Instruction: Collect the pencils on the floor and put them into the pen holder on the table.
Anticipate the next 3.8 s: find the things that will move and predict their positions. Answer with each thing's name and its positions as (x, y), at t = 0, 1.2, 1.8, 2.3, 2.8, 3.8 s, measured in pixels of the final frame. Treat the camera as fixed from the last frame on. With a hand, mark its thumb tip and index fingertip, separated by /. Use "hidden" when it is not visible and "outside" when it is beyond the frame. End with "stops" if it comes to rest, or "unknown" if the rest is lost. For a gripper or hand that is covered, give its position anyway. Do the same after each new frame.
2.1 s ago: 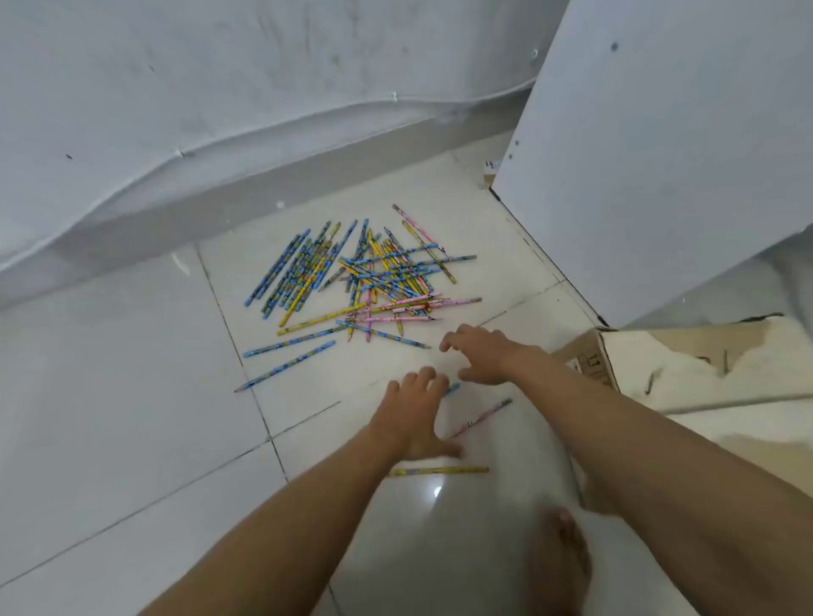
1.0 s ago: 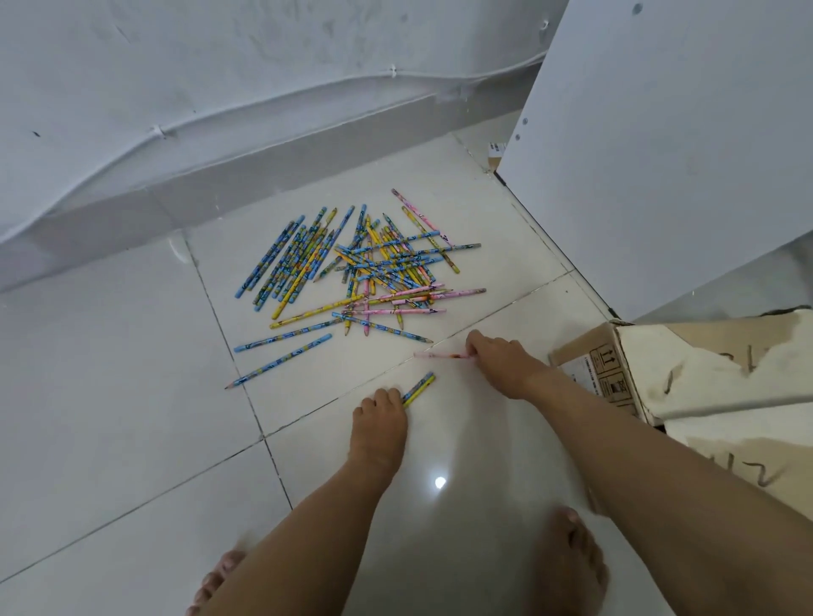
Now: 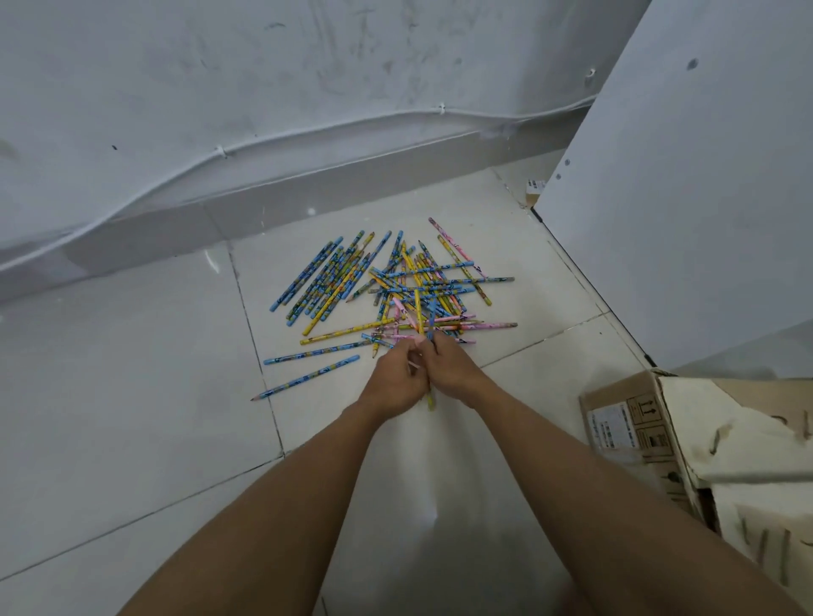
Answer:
bunch of colorful pencils: (419, 345) (357, 347) (331, 360) (329, 373) (399, 348) (570, 40)
pink patterned pencil: hidden (405, 346) (420, 421) (428, 472) stops
left hand: (425, 364)/(428, 351) (329, 362)/(329, 351) (329, 373)/(331, 363) (323, 383)/(323, 378) (391, 318)/(405, 319) (438, 180)/(487, 207)
right hand: (419, 334)/(417, 348) (432, 330)/(430, 317) (446, 364)/(437, 345) (458, 328)/(449, 329) (395, 312)/(395, 313) (533, 56)/(521, 80)

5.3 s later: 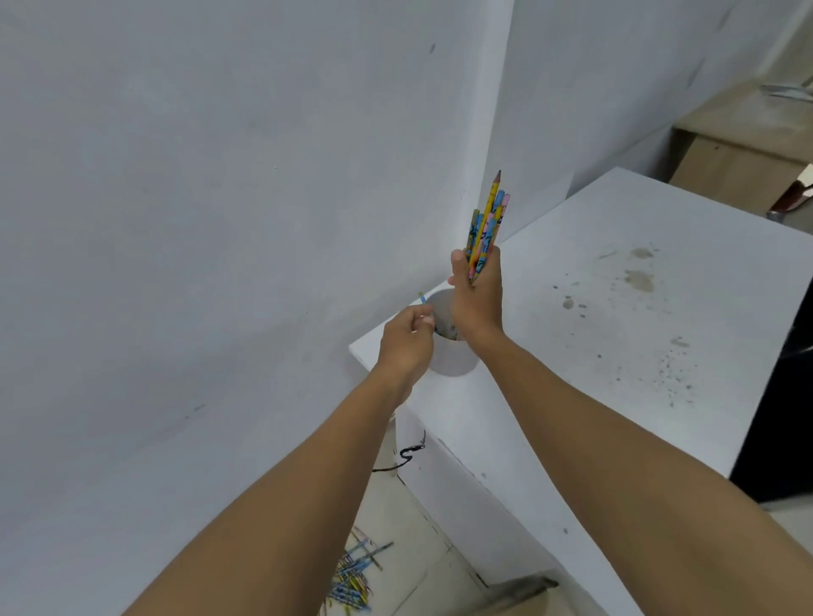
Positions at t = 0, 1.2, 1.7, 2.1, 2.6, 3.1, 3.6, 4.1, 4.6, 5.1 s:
bunch of colorful pencils: (480, 248) (453, 306) (441, 323) hidden hidden hidden hidden hidden hidden hidden
bunch of colorful pencils: (353, 574) (353, 574) (353, 574) (353, 574) (353, 574) (353, 574) (353, 574) (329, 582) (327, 592) (327, 601)
left hand: (428, 317)/(439, 311) (410, 346)/(411, 339) (333, 488)/(340, 482) (314, 586)/(318, 576) outside outside outside outside outside (320, 608)/outside
right hand: (458, 249)/(465, 249) (430, 319)/(437, 301) (356, 470)/(355, 452) (340, 575)/(338, 560) outside outside outside/(347, 610) (335, 604)/(334, 575) (331, 607)/(332, 587) (330, 606)/(330, 597)

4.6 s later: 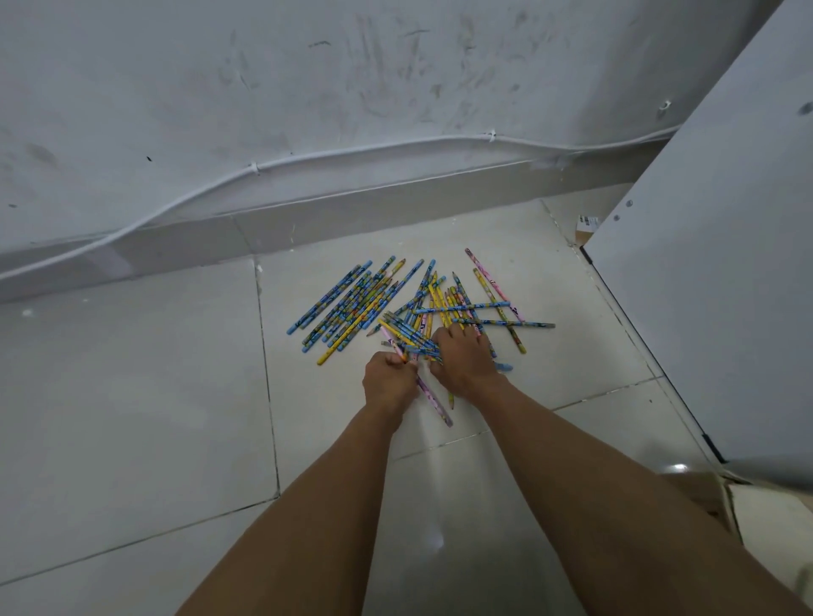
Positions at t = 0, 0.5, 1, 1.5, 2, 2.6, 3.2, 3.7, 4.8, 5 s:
bunch of colorful pencils: (426, 342) (424, 350) (410, 359) (404, 353) (395, 352) (395, 348) (397, 343) (406, 334) (408, 341) (407, 343)
left hand: (414, 357)/(404, 364) (415, 348)/(403, 357) (400, 327)/(405, 337) (407, 340)/(410, 339) (396, 335)/(395, 333) (395, 330)/(396, 331) (395, 327)/(396, 327) (440, 287)/(391, 306) (415, 312)/(389, 306) (413, 316)/(387, 307)
right hand: (430, 358)/(438, 336) (432, 353)/(432, 346) (406, 363)/(409, 349) (402, 347)/(396, 328) (466, 316)/(453, 300) (446, 319)/(451, 313) (438, 321)/(438, 332) (419, 337)/(425, 333) (491, 336)/(495, 322) (455, 340)/(482, 322)

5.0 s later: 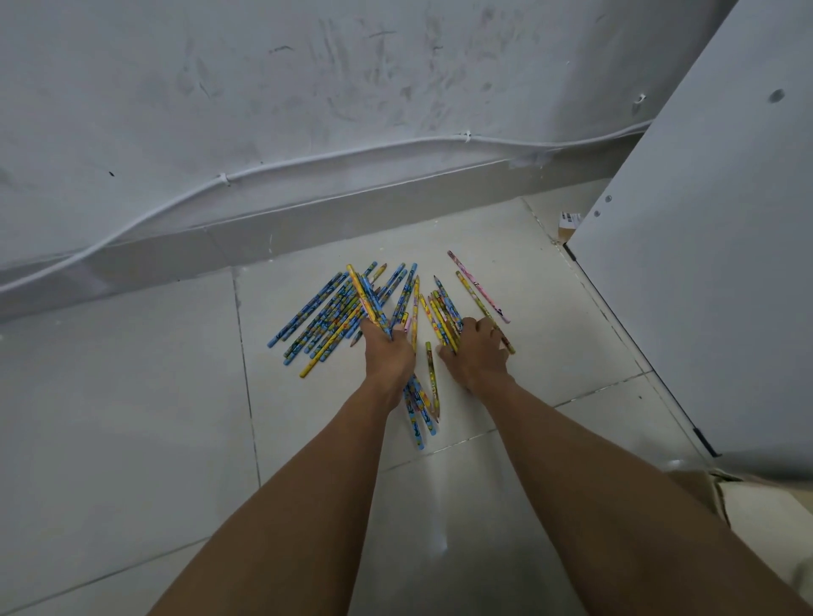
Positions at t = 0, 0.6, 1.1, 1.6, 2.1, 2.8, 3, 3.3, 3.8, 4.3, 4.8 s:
bunch of colorful pencils: (390, 351) (390, 354) (388, 349) (406, 305) (457, 189) hidden hidden hidden hidden hidden hidden
left hand: (394, 323)/(368, 315) (393, 327)/(381, 323) (393, 324)/(373, 318) (399, 277)/(398, 280) (452, 125)/(466, 155) unknown
right hand: (440, 344)/(467, 324) (435, 348)/(455, 334) (455, 357)/(460, 349) (415, 305)/(410, 311) (474, 182)/(470, 191) unknown

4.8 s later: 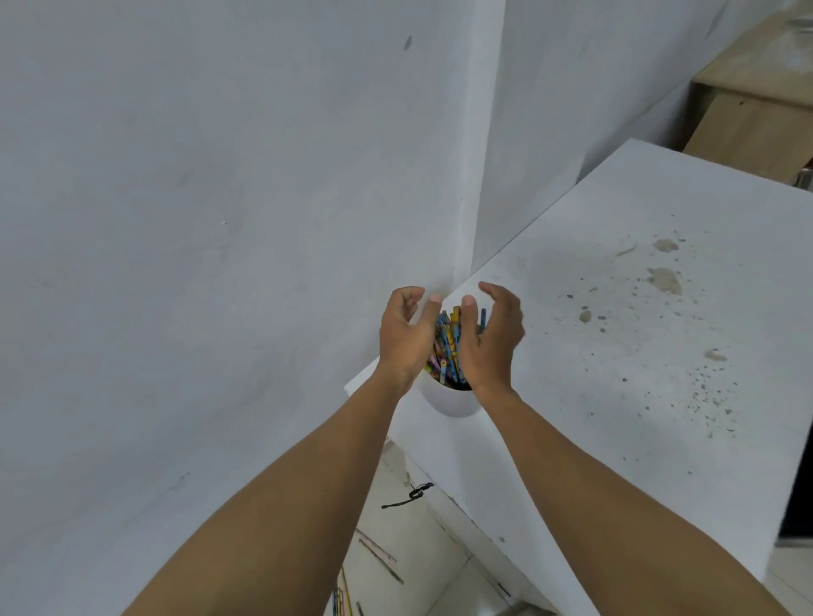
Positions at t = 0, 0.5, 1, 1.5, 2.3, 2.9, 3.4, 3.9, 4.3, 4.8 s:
left hand: (434, 294)/(426, 292) (445, 335)/(404, 323) (385, 394)/(372, 387) (293, 545)/(287, 534) outside outside outside/(362, 613) (349, 605)/(350, 606) (326, 607)/(334, 612) outside
right hand: (472, 299)/(478, 289) (481, 313)/(481, 297) (415, 389)/(407, 380) (309, 543)/(304, 539) (338, 613)/(339, 608) (375, 575)/(378, 555) (375, 567)/(382, 559) (355, 588)/(360, 593) outside (330, 612)/(349, 591)

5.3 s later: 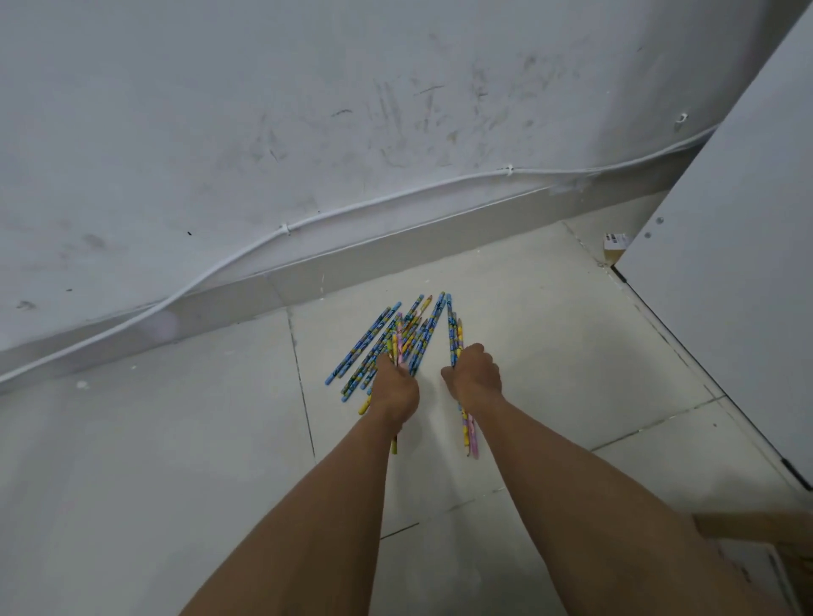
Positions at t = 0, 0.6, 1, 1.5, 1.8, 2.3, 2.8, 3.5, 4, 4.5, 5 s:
bunch of colorful pencils: (379, 349) (379, 349) (379, 349) (379, 349) (379, 349) (392, 339) (396, 347) (392, 354) (389, 355) (377, 356) (363, 352)
left hand: (401, 362)/(401, 367) (410, 340)/(409, 358) (393, 345)/(398, 357) (412, 352)/(415, 363) (375, 344)/(374, 354) (380, 355)/(357, 349) (397, 371)/(370, 369) (380, 367)/(371, 371) (367, 371)/(360, 372) (380, 365)/(375, 371) (374, 380)/(376, 375)
right hand: (445, 370)/(471, 358) (432, 369)/(438, 376) (422, 342)/(418, 356) (443, 319)/(439, 331) (425, 322)/(432, 332) (400, 349)/(436, 338) (410, 353)/(437, 342) (425, 350)/(441, 343) (409, 345)/(422, 342) (379, 356)/(406, 338) (387, 359)/(401, 347)

